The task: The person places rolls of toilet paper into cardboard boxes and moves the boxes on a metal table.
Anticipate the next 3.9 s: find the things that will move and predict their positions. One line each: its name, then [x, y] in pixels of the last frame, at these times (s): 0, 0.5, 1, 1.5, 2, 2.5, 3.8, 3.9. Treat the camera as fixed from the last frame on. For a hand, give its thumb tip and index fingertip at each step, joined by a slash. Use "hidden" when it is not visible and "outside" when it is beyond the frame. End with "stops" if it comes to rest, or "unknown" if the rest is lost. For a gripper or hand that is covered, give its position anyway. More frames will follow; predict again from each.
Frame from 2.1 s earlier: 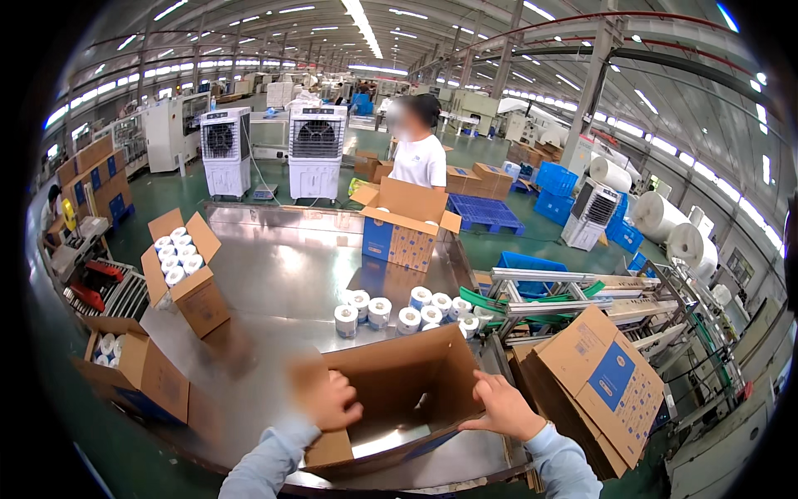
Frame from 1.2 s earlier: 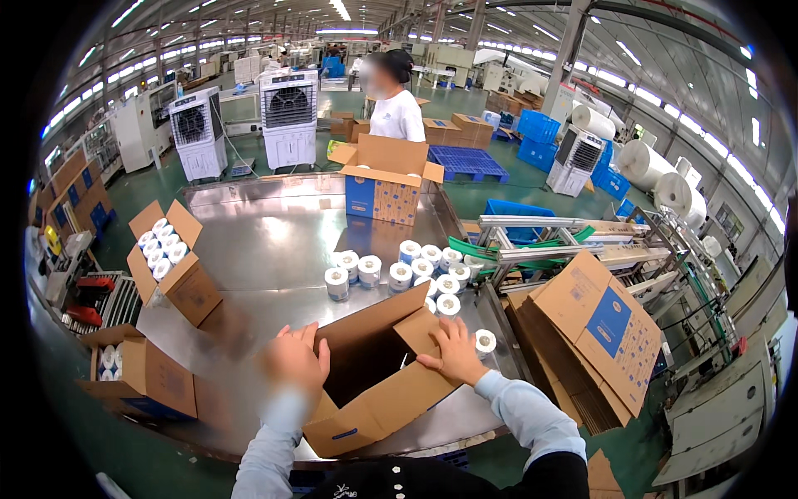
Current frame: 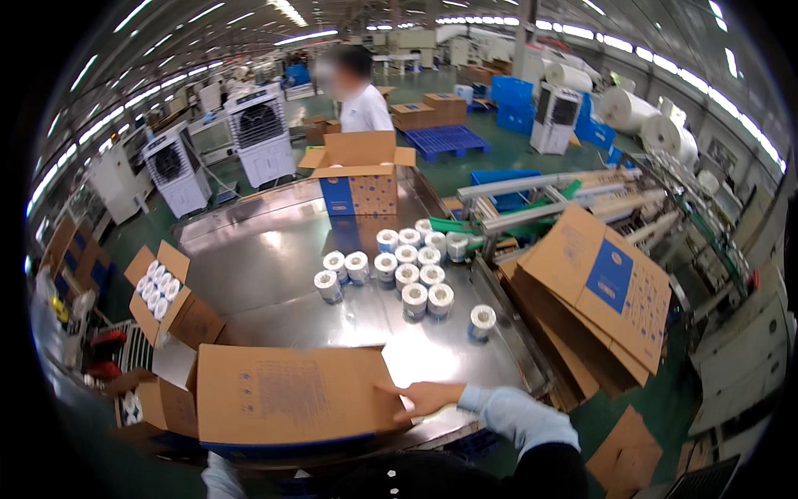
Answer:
brown cardboard box with blue print: [299, 399] [353, 376] [304, 380] [339, 368] [379, 348] [384, 358] [402, 396] [404, 394]
left hand: [208, 412]/[226, 412] [220, 421]/[229, 422] [280, 395]/[266, 363] [275, 395]/[266, 375] [309, 382]/[307, 371] [334, 337]/[314, 295] [384, 348]/[382, 355] [390, 347]/[387, 354]
right hand: [396, 419]/[377, 383] [345, 399]/[321, 367] [383, 386]/[366, 367] [455, 347]/[458, 334] [549, 294]/[561, 287] [442, 399]/[435, 394] [546, 276]/[549, 267] [555, 272]/[556, 265]

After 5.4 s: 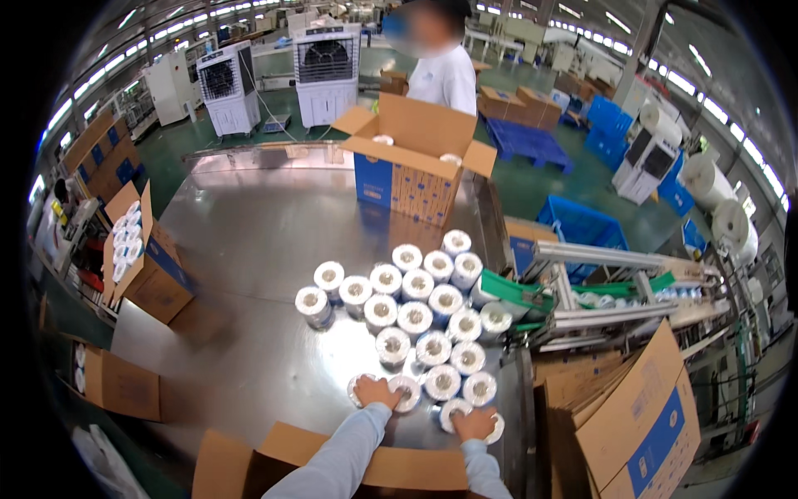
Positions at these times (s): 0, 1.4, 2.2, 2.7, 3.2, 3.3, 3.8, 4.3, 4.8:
brown cardboard box with blue print: [349, 472] [349, 472] [349, 472] [340, 477] [334, 464] [340, 465] [339, 469] [335, 486] [335, 488]
pair of wrapped toilet paper rolls: [384, 392] [282, 464] [293, 457] [280, 486] stops
pair of wrapped toilet paper rolls: [473, 422] [376, 479] [397, 487] outside stops
pair of wrapped toilet paper rolls: hidden hidden hidden hidden hidden hidden [386, 419] [386, 419] [425, 380]
pair of wrapped toilet paper rolls: hidden hidden hidden hidden hidden hidden [454, 432] [454, 432] [483, 393]
left hand: [401, 393]/[382, 387] [286, 469]/[278, 454] [322, 479]/[332, 469] [337, 456]/[323, 409] [344, 446]/[332, 402] [344, 446]/[332, 401] [343, 452]/[338, 408] [358, 467]/[350, 430] [403, 399]/[410, 383]
right hand: [455, 414]/[473, 417] [382, 483]/[372, 466] outside [571, 392]/[588, 350] outside/[351, 498] outside outside [474, 476]/[480, 471] [482, 405]/[482, 385]

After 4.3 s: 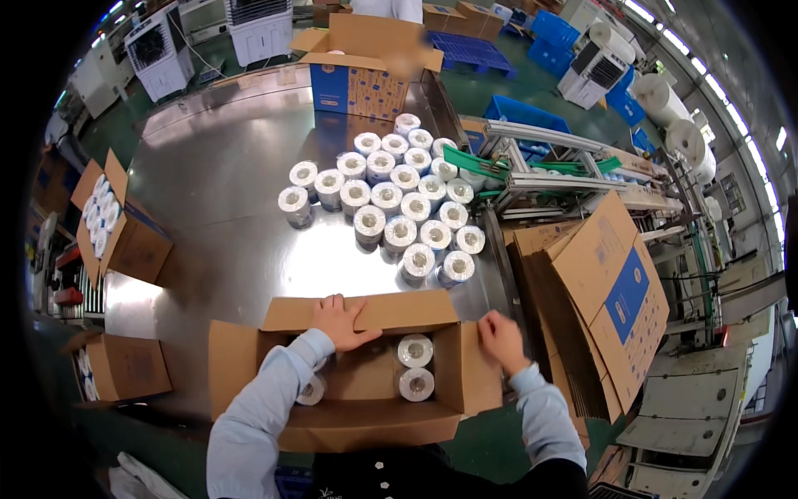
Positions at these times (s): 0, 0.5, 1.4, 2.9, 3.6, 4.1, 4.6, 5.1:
brown cardboard box with blue print: [359, 372] [358, 376] [358, 376] [358, 376] [388, 376] [387, 364] stops
pair of wrapped toilet paper rolls: [408, 249] [428, 234] [340, 323] [337, 387] [373, 368] stops
pair of wrapped toilet paper rolls: [463, 254] [476, 249] [542, 225] [410, 365] stops
pair of wrapped toilet paper rolls: hidden hidden [369, 212] [369, 212] [369, 212] [366, 214] [360, 231] [283, 330]
pair of wrapped toilet paper rolls: hidden hidden [452, 240] [452, 240] [452, 240] [451, 250] [452, 254] [538, 285]
left hand: [382, 332]/[366, 300] [406, 267]/[409, 251] [317, 325]/[324, 316] [333, 372]/[341, 352] [400, 298]/[392, 300] [366, 230]/[379, 221] [361, 240]/[354, 227] [297, 318]/[303, 310]
right hand: [485, 322]/[488, 320] [473, 270]/[471, 251] [544, 259]/[557, 233] [367, 445]/[347, 420] [453, 279]/[455, 276] [444, 256]/[450, 247] [440, 259]/[449, 249] [514, 283]/[503, 272]

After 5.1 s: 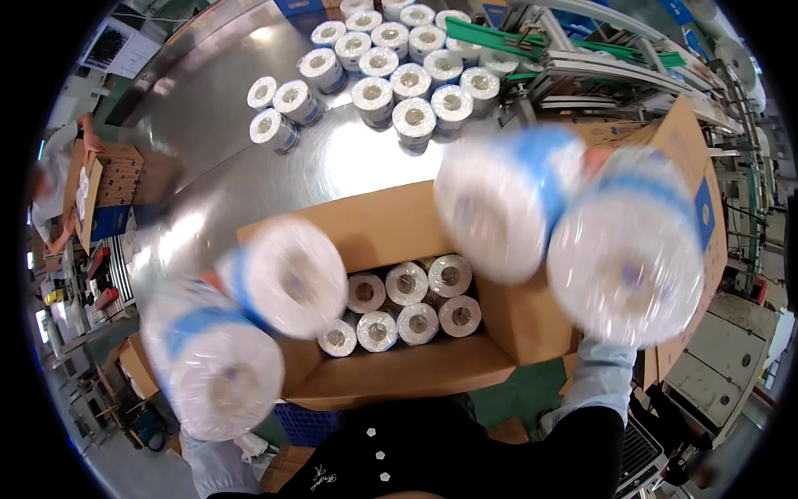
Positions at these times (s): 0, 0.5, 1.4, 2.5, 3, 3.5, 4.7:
pair of wrapped toilet paper rolls: [246, 318] [322, 333] [311, 328] [311, 328] [311, 328] [311, 328] hidden
pair of wrapped toilet paper rolls: [574, 231] [455, 321] [455, 309] stops
pair of wrapped toilet paper rolls: [393, 115] [393, 115] [393, 115] [369, 349] [352, 328] [345, 318] [345, 318]
pair of wrapped toilet paper rolls: [465, 99] [465, 99] [465, 99] [531, 161] [408, 310] [389, 320] [389, 320]
pair of wrapped toilet paper rolls: hidden hidden hidden hidden [404, 85] [404, 85] [277, 290]
pair of wrapped toilet paper rolls: hidden hidden hidden hidden [477, 85] [477, 85] [529, 146]
left hand: [257, 299]/[266, 284] [323, 350]/[328, 329] [380, 167]/[374, 144] [349, 339]/[357, 322] [374, 326]/[372, 311] [346, 155]/[345, 141] [228, 267]/[237, 228]
right hand: [537, 221]/[521, 201] [452, 342]/[442, 320] [461, 127]/[469, 119] [558, 220]/[598, 166] [414, 317]/[395, 300] [489, 122]/[490, 108] [545, 148]/[542, 129]

